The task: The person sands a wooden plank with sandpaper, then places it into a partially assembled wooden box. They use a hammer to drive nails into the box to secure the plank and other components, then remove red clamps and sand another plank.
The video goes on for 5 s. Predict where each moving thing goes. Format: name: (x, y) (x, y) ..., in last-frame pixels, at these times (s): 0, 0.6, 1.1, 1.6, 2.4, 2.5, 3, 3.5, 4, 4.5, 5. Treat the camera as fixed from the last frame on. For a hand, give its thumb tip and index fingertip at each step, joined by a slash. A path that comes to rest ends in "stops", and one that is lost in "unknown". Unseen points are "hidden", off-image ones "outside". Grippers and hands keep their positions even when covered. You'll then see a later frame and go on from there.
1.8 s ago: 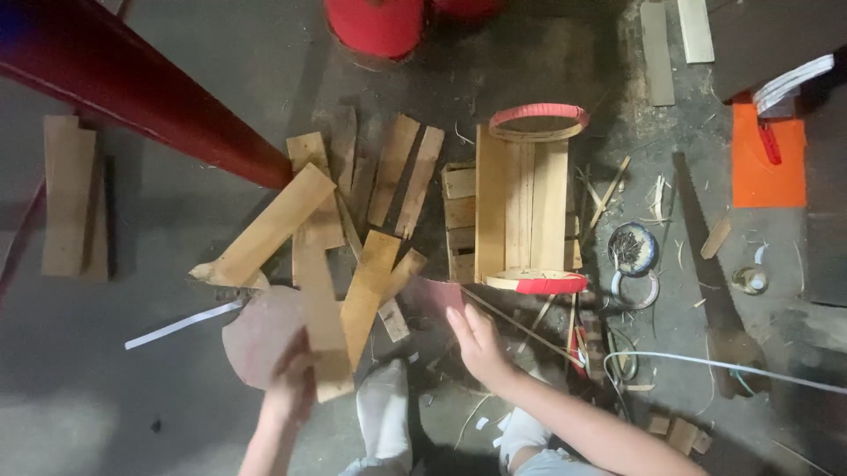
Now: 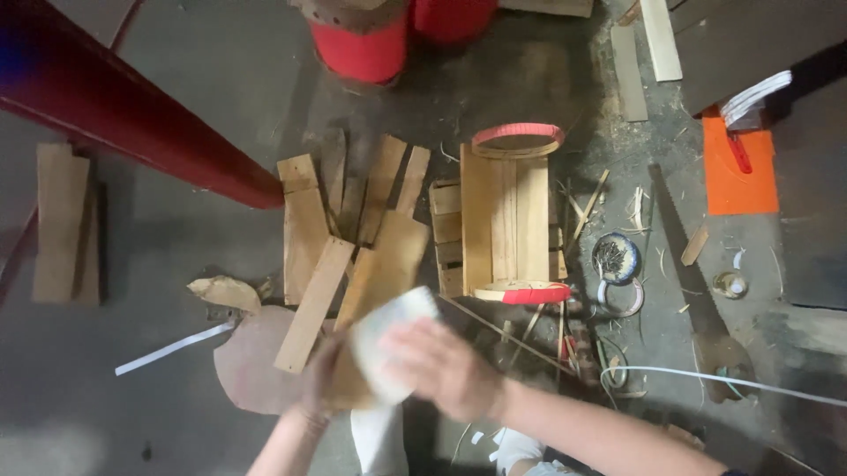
light wooden plank: (377, 307) (403, 330) (421, 330) (439, 298) (439, 286) (437, 283) (448, 316) (409, 284) (419, 306) (424, 326) (436, 321)
sandpaper sheet: (396, 344) (411, 283) (430, 273) (431, 278) (511, 204) (490, 224) (510, 206) (423, 333) (425, 280) (495, 202) (477, 235)
left hand: (330, 330)/(351, 327) (380, 350)/(406, 368) (407, 361)/(410, 320) (416, 355)/(427, 327) (420, 363)/(427, 294) (424, 361)/(431, 309) (428, 368)/(435, 323) (402, 314)/(407, 283) (403, 321)/(432, 347) (405, 344)/(452, 345) (408, 328)/(460, 364)
right hand: (411, 372)/(388, 356) (422, 309)/(404, 298) (449, 303)/(427, 288) (447, 306)/(422, 292) (516, 246)/(499, 221) (502, 278)/(480, 260) (528, 252)/(519, 225) (438, 344)/(423, 331) (442, 315)/(441, 300) (488, 251)/(486, 249) (463, 265)/(455, 237)

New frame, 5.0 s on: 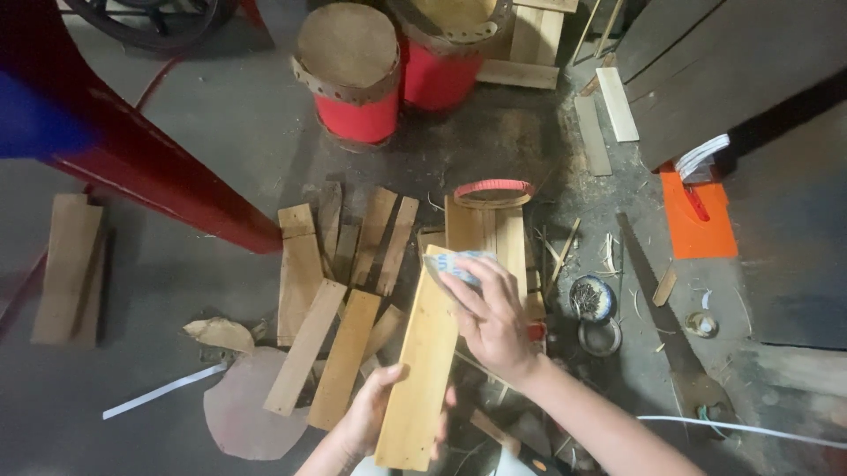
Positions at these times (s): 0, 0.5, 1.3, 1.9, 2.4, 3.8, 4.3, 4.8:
light wooden plank: (423, 357) (422, 357) (381, 305) (399, 331) (415, 358) (349, 305) (337, 320) (391, 350)
sandpaper sheet: (458, 274) (457, 277) (450, 348) (410, 392) (465, 255) (405, 377) (402, 391) (399, 383)
left hand: (397, 365)/(448, 400) (393, 357)/(435, 376) (369, 312)/(385, 297) (414, 355)/(431, 334) (408, 348)/(436, 353) (342, 301)/(371, 286) (339, 324)/(349, 321) (391, 356)/(400, 346)
right hand: (447, 301)/(438, 275) (450, 303)/(429, 288) (450, 392)/(430, 367) (412, 391)/(387, 382) (457, 292)/(444, 276) (413, 402)/(394, 388) (425, 407)/(408, 389) (401, 398)/(382, 387)

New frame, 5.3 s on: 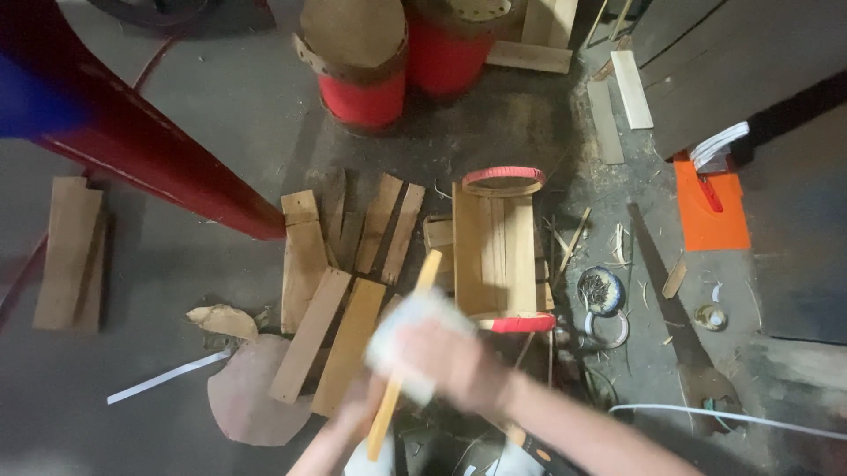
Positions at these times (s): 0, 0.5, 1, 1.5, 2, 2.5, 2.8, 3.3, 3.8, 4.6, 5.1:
light wooden plank: (404, 354) (390, 354) (403, 360) (403, 366) (408, 369) (413, 366) (412, 369) (415, 371) (401, 360) (407, 345) (420, 357)
sandpaper sheet: (418, 342) (457, 281) (414, 346) (442, 287) (476, 264) (436, 313) (445, 296) (453, 271) (434, 337) (418, 350) (450, 259)
left hand: (402, 346)/(416, 327) (382, 341)/(407, 360) (399, 341)/(421, 387) (398, 339)/(418, 380) (392, 354)/(439, 370) (391, 342)/(441, 369) (390, 342)/(438, 369) (397, 351)/(433, 376) (375, 332)/(407, 352) (379, 328)/(414, 342) (401, 335)/(436, 363)
right hand: (414, 359)/(395, 351) (453, 308)/(437, 293) (410, 367)/(387, 356) (443, 311)/(418, 292) (472, 289)/(455, 266) (432, 335)/(417, 316) (442, 324)/(419, 309) (450, 296)/(429, 280) (435, 356)/(410, 343) (414, 378)/(395, 363) (440, 289)/(426, 272)

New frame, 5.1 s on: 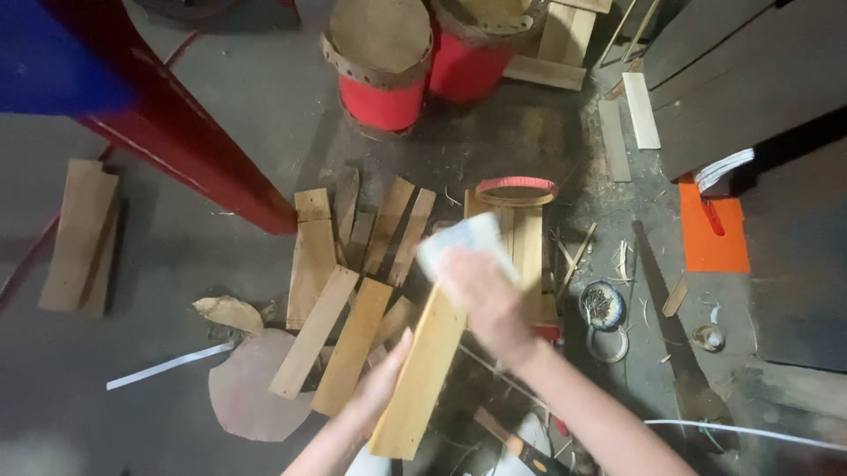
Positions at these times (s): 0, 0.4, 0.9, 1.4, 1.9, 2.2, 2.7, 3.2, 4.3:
light wooden plank: (423, 354) (401, 301) (369, 294) (395, 303) (405, 338) (344, 339) (336, 318) (419, 274) (455, 278)
sandpaper sheet: (464, 258) (405, 378) (436, 322) (418, 379) (408, 376) (444, 314) (367, 350) stops
partly built wooden box with red-taped hoops: (508, 260) (508, 260) (508, 260) (508, 260) (508, 260) (508, 260) (508, 260) (521, 251) (528, 251)
left hand: (406, 332)/(439, 361) (374, 300)/(394, 306) (335, 282)/(372, 282) (384, 300)/(402, 294) (389, 339)/(394, 318) (347, 343)/(345, 327) (329, 326)/(340, 313) (424, 268)/(414, 266) (439, 299)/(450, 279)
right hand: (450, 288)/(438, 270) (408, 405)/(391, 388) (433, 374)/(408, 359) (416, 415)/(404, 413) (408, 405)/(389, 397) (453, 328)/(444, 306) (459, 396)/(448, 382) (550, 291)/(548, 283) (539, 285)/(550, 275)

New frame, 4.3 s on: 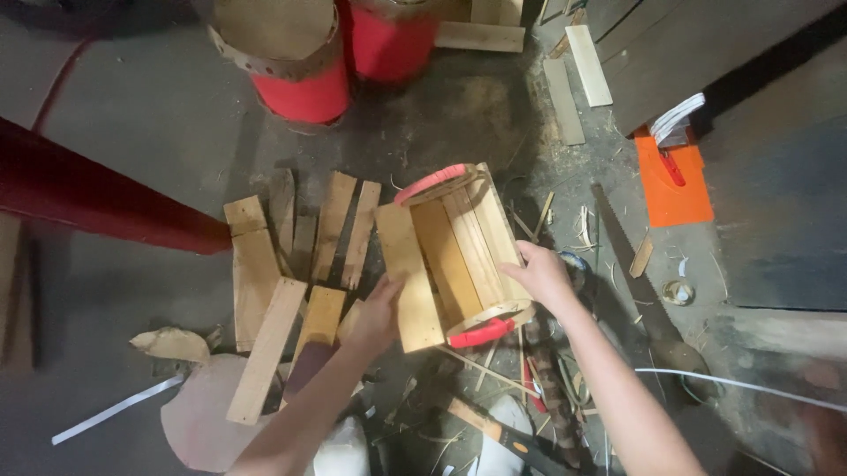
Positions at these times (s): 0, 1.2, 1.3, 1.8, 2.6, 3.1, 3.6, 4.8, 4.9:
light wooden plank: (409, 276) (416, 267) stops
partly built wooden box with red-taped hoops: (461, 255) (457, 247) (456, 246) (460, 244) (455, 243) (448, 241) (446, 243) stops
left hand: (395, 301)/(404, 278) (410, 282)/(398, 264) (408, 283)/(389, 259) (426, 314)/(408, 273) (438, 340)/(445, 321) (444, 336)/(447, 321) stops
right hand: (499, 270)/(510, 257) (502, 259)/(515, 239) (503, 259)/(515, 239) (502, 262)/(518, 234) (496, 258)/(504, 232) (492, 257)/(498, 230) (491, 258)/(497, 230) (469, 257)/(481, 229) (481, 252)/(484, 233)

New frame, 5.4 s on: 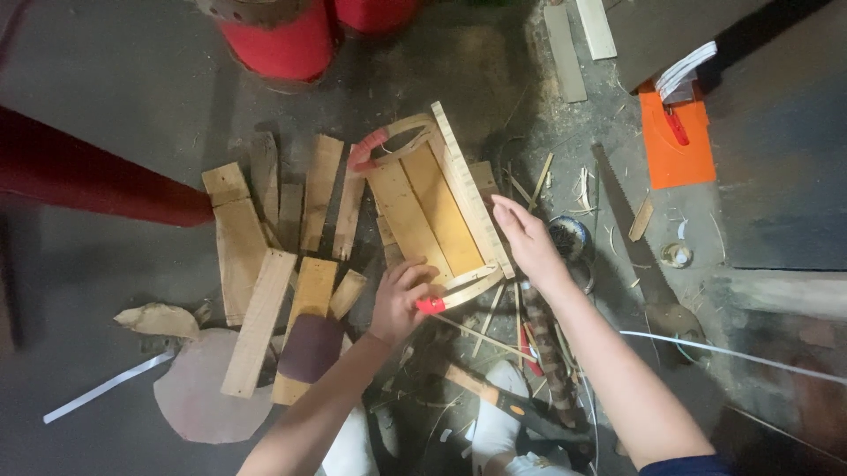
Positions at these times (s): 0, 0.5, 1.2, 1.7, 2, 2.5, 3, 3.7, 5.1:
right hand: (497, 210)/(490, 199) (529, 199)/(508, 194) (580, 247)/(581, 244) (578, 246)/(578, 246) (584, 246)/(582, 243) (574, 240)/(576, 240) (578, 241)/(580, 236) (564, 262)/(564, 254) (444, 294)/(449, 297)

